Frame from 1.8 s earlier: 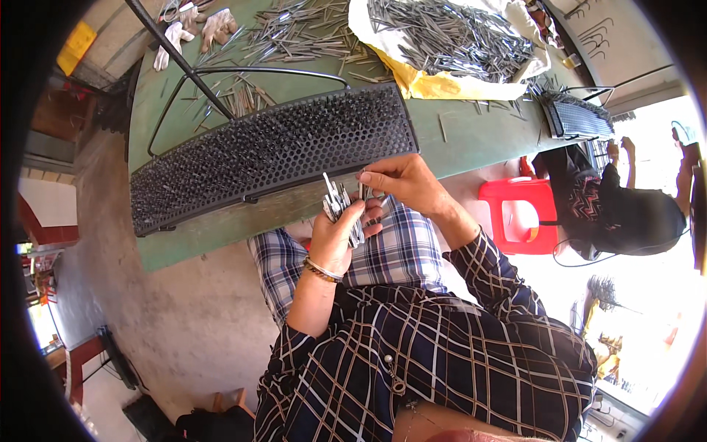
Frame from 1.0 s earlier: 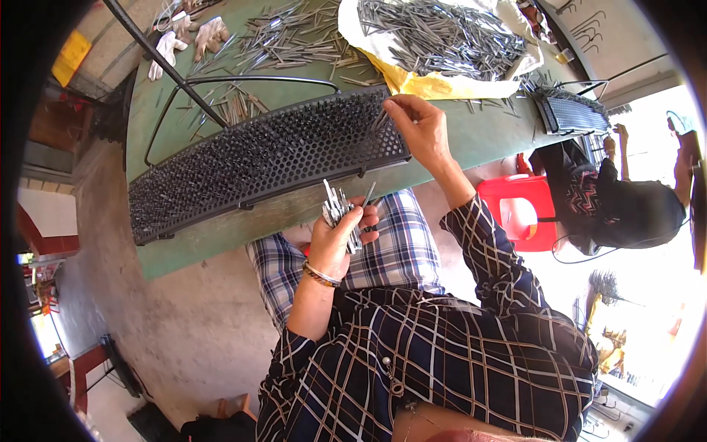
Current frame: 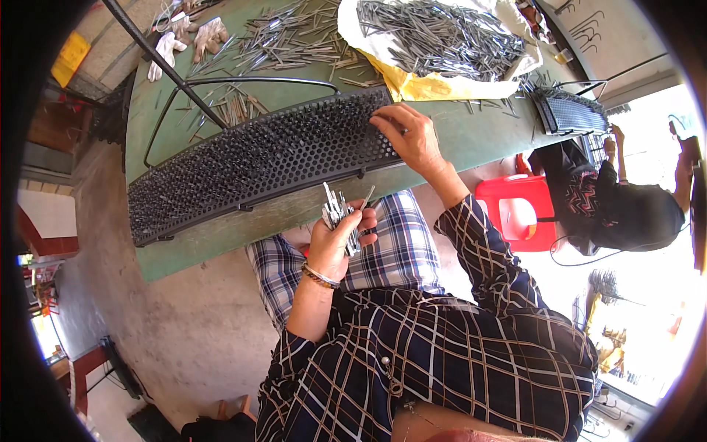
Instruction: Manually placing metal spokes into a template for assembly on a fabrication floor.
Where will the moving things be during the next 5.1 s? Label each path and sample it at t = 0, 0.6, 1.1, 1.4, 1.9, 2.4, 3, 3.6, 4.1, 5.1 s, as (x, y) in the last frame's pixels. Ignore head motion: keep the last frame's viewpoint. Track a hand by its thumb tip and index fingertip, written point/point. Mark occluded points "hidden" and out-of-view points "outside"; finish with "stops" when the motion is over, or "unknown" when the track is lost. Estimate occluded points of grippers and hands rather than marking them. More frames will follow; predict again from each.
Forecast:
bundle of metal spokes: (340, 217) (339, 217) (341, 212) (347, 208) (346, 210) (354, 211) (353, 212) (351, 213) (351, 215) (325, 215)
left hand: (356, 213)/(361, 202) (356, 213)/(360, 202) (356, 206)/(365, 196) (363, 210)/(373, 200) (366, 212)/(375, 206) (371, 215)/(380, 211) (369, 218)/(379, 209) (367, 223)/(377, 211) (370, 225)/(376, 215) (339, 209)/(348, 204)
right hand: (378, 122)/(379, 115) (378, 129)/(379, 118) (387, 132)/(384, 126) (389, 113)/(388, 106) (360, 161)/(360, 154) (390, 129)/(385, 127) (402, 108)/(399, 105) (398, 117)/(398, 109) (393, 120)/(392, 112) (342, 149)/(338, 150)

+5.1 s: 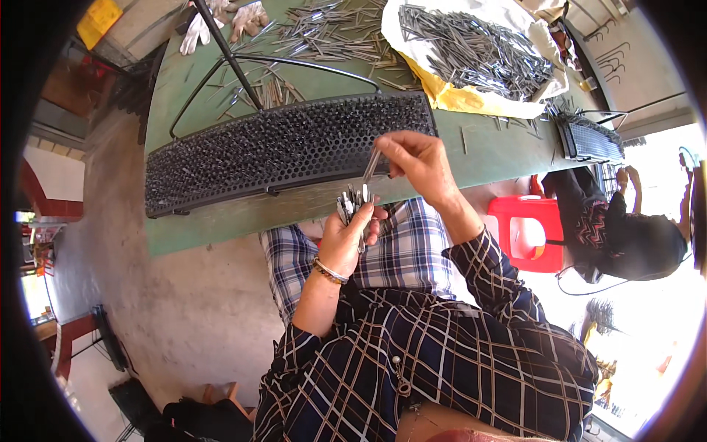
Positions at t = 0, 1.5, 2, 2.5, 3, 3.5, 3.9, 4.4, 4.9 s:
bundle of metal spokes: (353, 209) (355, 212) (355, 212) (356, 211) (356, 211) (356, 210) (330, 202) (339, 207) (349, 212)
small pinch of metal spokes: (371, 165) hidden hidden hidden (346, 125) hidden hidden hidden hidden
right hand: (381, 146)/(375, 146) (349, 131)/(345, 124) (350, 129)/(344, 119) (349, 131)/(342, 119) (353, 115)/(346, 102) (361, 120)/(355, 108) (362, 215)/(351, 207) (359, 180)/(359, 175) (353, 129)/(350, 117)

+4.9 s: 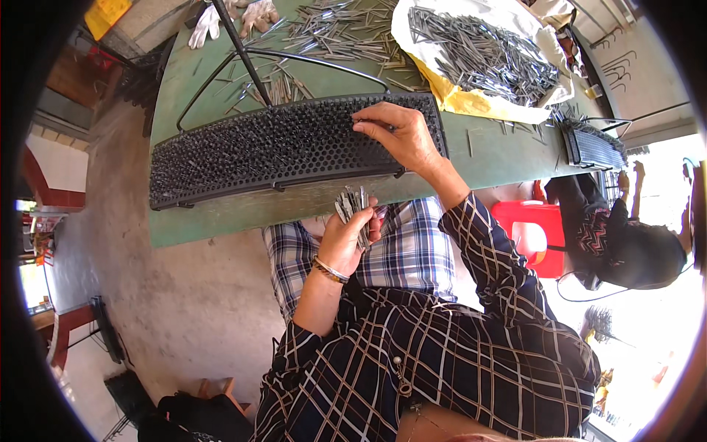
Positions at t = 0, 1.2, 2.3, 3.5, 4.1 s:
right hand: (360, 128)/(358, 116) (360, 141)/(361, 132) (374, 125)/(373, 118) (371, 131)/(372, 122) (377, 132)/(379, 124)

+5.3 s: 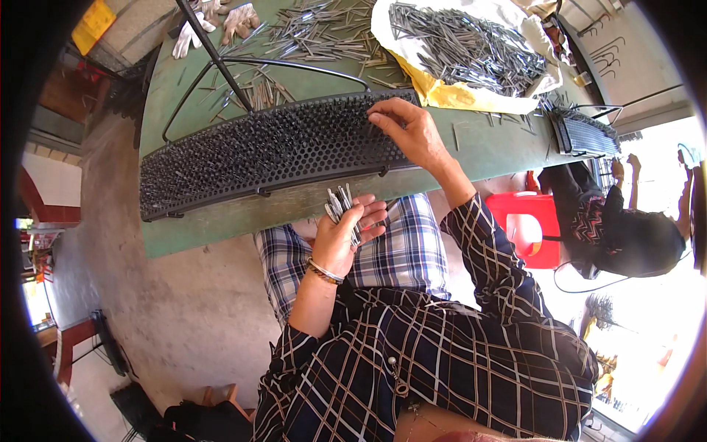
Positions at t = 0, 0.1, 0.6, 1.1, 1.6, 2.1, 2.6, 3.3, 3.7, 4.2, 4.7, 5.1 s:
bundle of metal spokes: (344, 210) (344, 210) (348, 212) (344, 209) (344, 205) (350, 203) (353, 207) (351, 209) (353, 208) (353, 202) (362, 193) (356, 202)
left hand: (359, 206)/(370, 199) (360, 206)/(371, 200) (362, 206)/(378, 201) (359, 203)/(374, 198) (363, 196)/(376, 193) (368, 197)/(377, 193) (371, 206)/(381, 201) (372, 207)/(382, 202) (373, 206)/(383, 201) (374, 200)/(384, 191) (376, 194)/(384, 188) (370, 197)/(378, 193)
right hand: (376, 120)/(374, 112) (377, 121)/(373, 113) (374, 127)/(371, 119) (361, 157)/(362, 148) (364, 183)/(363, 181) (393, 119)/(393, 114) (385, 122)/(385, 116) (384, 129)/(384, 120) (381, 131)/(379, 121) (370, 171)/(369, 167) (401, 115)/(400, 106) (387, 130)/(389, 121)

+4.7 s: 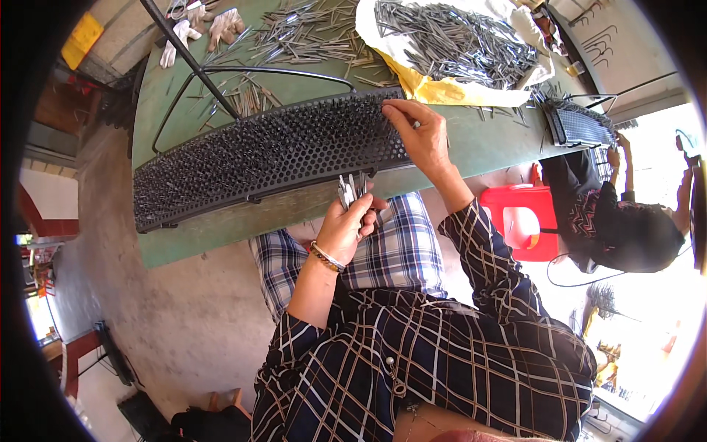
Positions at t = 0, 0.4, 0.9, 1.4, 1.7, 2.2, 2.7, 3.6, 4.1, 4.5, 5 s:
bundle of metal spokes: (352, 194) (347, 204) (333, 211) (320, 216) (318, 217) (322, 225) (347, 272) (310, 220) (317, 224) stops
small pinch of metal spokes: hidden hidden hidden hidden hidden hidden hidden (315, 159) (311, 139) hidden hidden
left hand: (367, 195)/(375, 188) (360, 199)/(369, 194) (352, 206)/(359, 199) (336, 208)/(346, 202) (335, 208)/(345, 202) (337, 216)/(350, 213) (361, 277)/(368, 276) (319, 208)/(332, 200) (327, 218)/(340, 208) stops
right hand: (389, 113)/(388, 104) (375, 130)/(377, 120) (347, 176)/(347, 175) (302, 135)/(303, 129) (295, 134)/(296, 129) (293, 133)/(294, 128) (291, 151)/(291, 142) (316, 148)/(315, 138) (315, 130)/(317, 120) (312, 138)/(312, 128) (308, 140)/(307, 134)

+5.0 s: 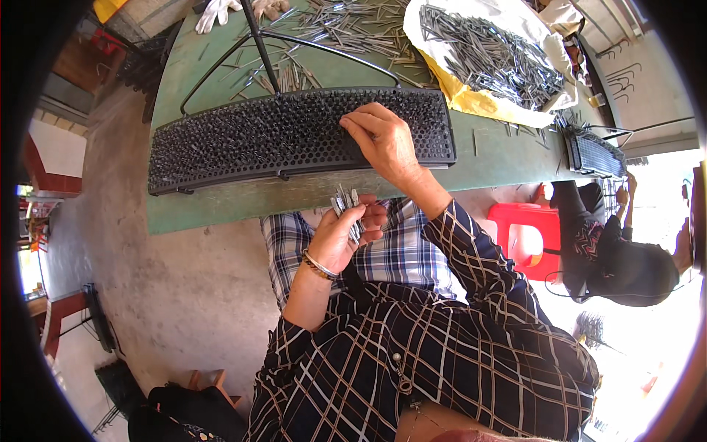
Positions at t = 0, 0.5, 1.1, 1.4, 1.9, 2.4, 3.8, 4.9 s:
bundle of metal spokes: (348, 210) (342, 206) (339, 199) (345, 203) (343, 203) (332, 187) (343, 201) (344, 200)
small pinch of metal spokes: hidden hidden (365, 168) (366, 151) (369, 124) (363, 162) hidden hidden
left hand: (360, 206)/(373, 200) (354, 201)/(370, 194) (352, 186)/(363, 184) (362, 192)/(374, 189) (357, 191)/(370, 190) (359, 179)/(362, 176) (367, 196)/(373, 189) (369, 198)/(373, 190)
right hand: (349, 126)/(349, 120) (347, 137)/(349, 128) (367, 151)/(365, 147) (371, 120)/(371, 110) (375, 113)/(372, 109) (366, 142)/(364, 143) (367, 120)/(367, 113) (365, 129)/(365, 118)

